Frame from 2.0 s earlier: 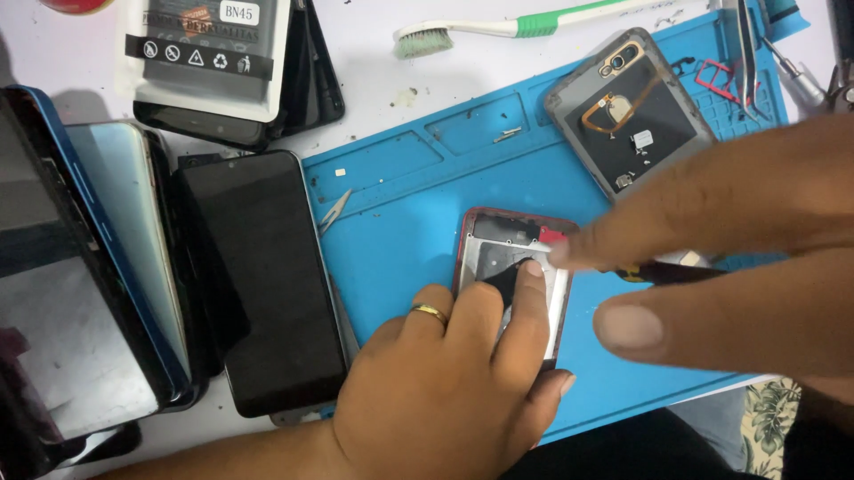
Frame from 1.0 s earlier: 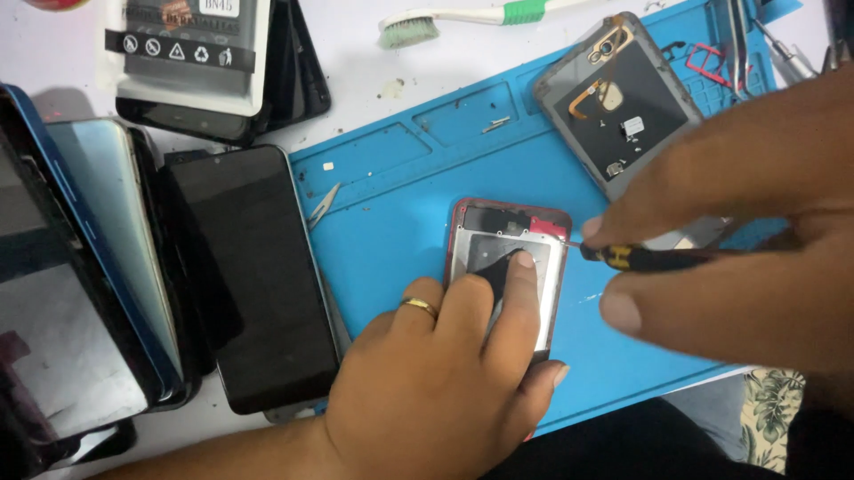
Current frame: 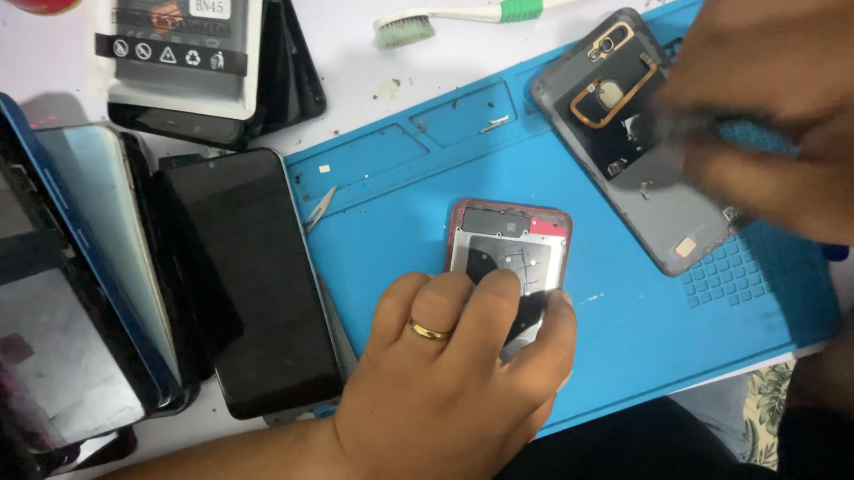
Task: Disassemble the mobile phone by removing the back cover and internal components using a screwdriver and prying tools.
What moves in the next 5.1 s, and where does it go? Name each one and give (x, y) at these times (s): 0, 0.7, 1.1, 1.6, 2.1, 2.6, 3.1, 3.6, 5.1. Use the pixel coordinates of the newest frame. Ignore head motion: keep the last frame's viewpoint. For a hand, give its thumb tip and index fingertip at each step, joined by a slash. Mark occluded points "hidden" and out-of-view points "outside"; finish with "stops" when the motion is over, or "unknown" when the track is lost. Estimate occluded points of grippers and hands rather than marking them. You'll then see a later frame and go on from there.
red phone with back removed: (506, 287) (508, 287) (522, 288) stops
black and yellow screwdriver: (694, 128) (645, 164) (677, 147) (673, 167) (638, 160) (546, 205) (543, 215) (572, 266) (567, 205)
left hand: (534, 320)/(567, 312) (559, 399)/(563, 310) (552, 375)/(566, 318) (554, 345)/(570, 350) (549, 367)/(569, 348) (546, 364)/(564, 345) (546, 365)/(563, 345) (544, 362)/(564, 344) (541, 367)/(559, 353)
right hand: (687, 170)/(672, 145) (654, 174)/(664, 160) (683, 169)/(668, 142) (671, 187)/(643, 163) (666, 168)/(652, 144) (574, 207)/(546, 180) (568, 216)/(534, 185) (571, 239)/(529, 212) (593, 212)/(574, 169)

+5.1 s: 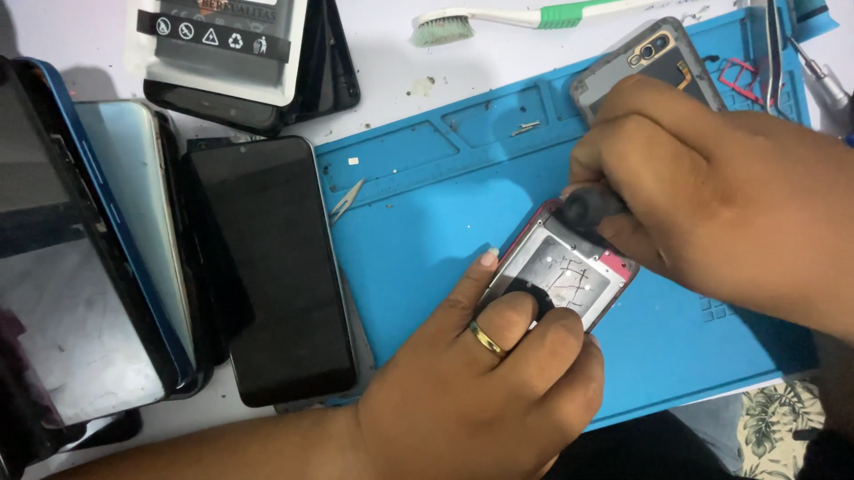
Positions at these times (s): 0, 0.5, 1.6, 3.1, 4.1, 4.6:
black and yellow screwdriver: (591, 208) (564, 231) (574, 246) (559, 216) (586, 230) (567, 238)
left hand: (564, 365)/(582, 353) (565, 366)/(579, 347) (562, 364)/(578, 348) (563, 358)/(575, 347) (569, 343)/(580, 350) (570, 345)/(579, 350)
right hand: (616, 217)/(602, 173) (601, 216)/(566, 199) (590, 228)/(546, 209) (583, 218)/(570, 191) (585, 217)/(568, 199) (588, 234)/(568, 197)

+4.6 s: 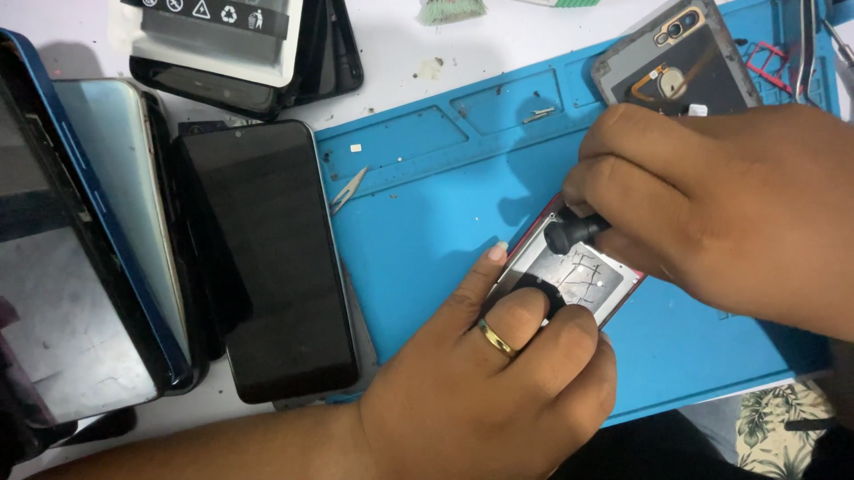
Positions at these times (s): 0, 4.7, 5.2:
left hand: (582, 344)/(592, 350) (571, 365)/(590, 348) (566, 366)/(593, 345)

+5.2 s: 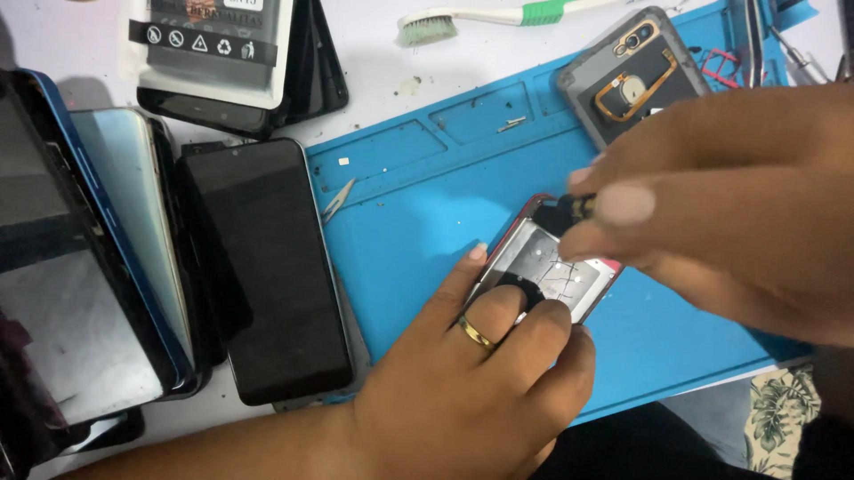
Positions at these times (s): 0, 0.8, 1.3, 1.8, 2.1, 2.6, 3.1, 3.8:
red phone with back removed: (536, 285) (558, 307) (580, 320) (565, 280) (564, 266) (544, 223) (502, 234) (495, 242)
curved metal tweezers: (751, 40) (751, 40) (751, 40) outside outside (727, 35) (617, 288) (610, 324)
left hand: (548, 358)/(573, 337) (555, 384)/(506, 258) (591, 393)/(535, 296) (583, 386)/(535, 195) (580, 422)/(544, 177) (563, 354)/(527, 154) (501, 346)/(518, 154) (463, 345)/(533, 144)

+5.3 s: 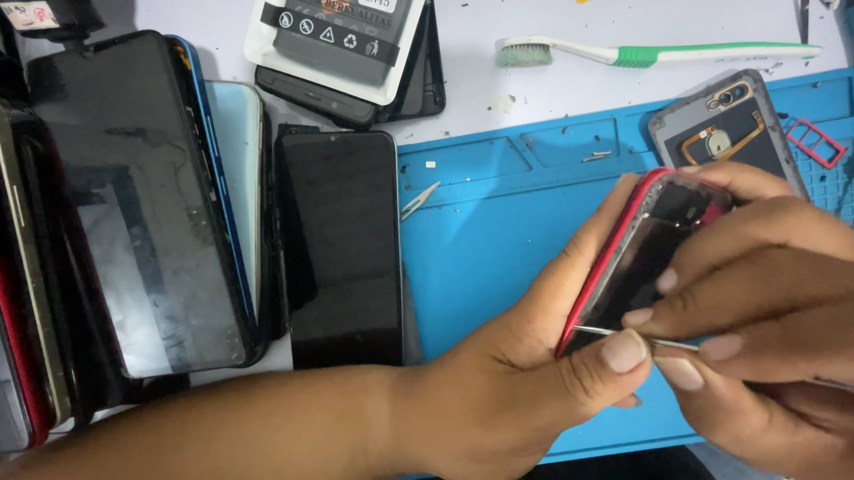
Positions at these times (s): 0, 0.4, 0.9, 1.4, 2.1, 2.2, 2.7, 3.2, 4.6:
red phone with back removed: (635, 285) (628, 294) (621, 295) (618, 297) (617, 305) (619, 306) (629, 314) stops
curved metal tweezers: (694, 347) (688, 327) (697, 327) (705, 305) (706, 335) (706, 337) (734, 291) (739, 297) (752, 299)
left hand: (628, 350)/(638, 183) (634, 325)/(635, 184) (642, 347)/(636, 189) (634, 332)/(627, 190) (641, 402)/(649, 185) (641, 408)/(652, 185) (633, 403)/(651, 198) (631, 394)/(640, 203) (642, 411)/(642, 197)
right hand: (669, 361)/(697, 372) (668, 345)/(700, 351) (660, 339)/(688, 338) (644, 292)/(666, 311) (660, 351)/(701, 344) (662, 354)/(711, 344) (691, 292)/(744, 291) (682, 300)/(734, 291) (656, 310)/(712, 297)

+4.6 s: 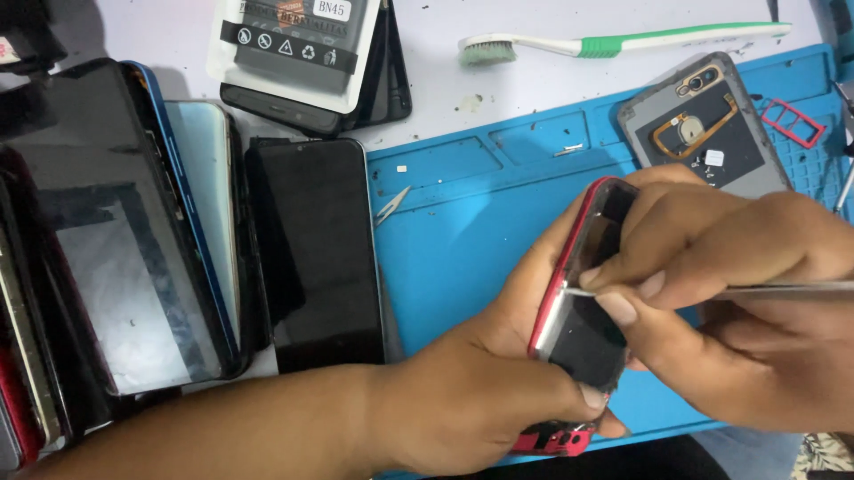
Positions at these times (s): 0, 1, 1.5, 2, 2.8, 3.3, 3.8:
curved metal tweezers: (707, 291) (670, 302) (665, 312) (671, 317) (706, 233) (747, 116) (704, 185)
left hand: (606, 407)/(604, 190) (602, 371)/(593, 190) (603, 376)/(597, 190) (603, 380)/(603, 188) (594, 373)/(600, 191) (591, 369)/(584, 196) (589, 380)/(588, 203)
right hand: (619, 304)/(667, 291) (614, 290)/(630, 306) (608, 318)/(630, 327) (632, 322)/(658, 328) (699, 224)/(709, 223) (787, 79)/(732, 85) (737, 192)/(736, 174)

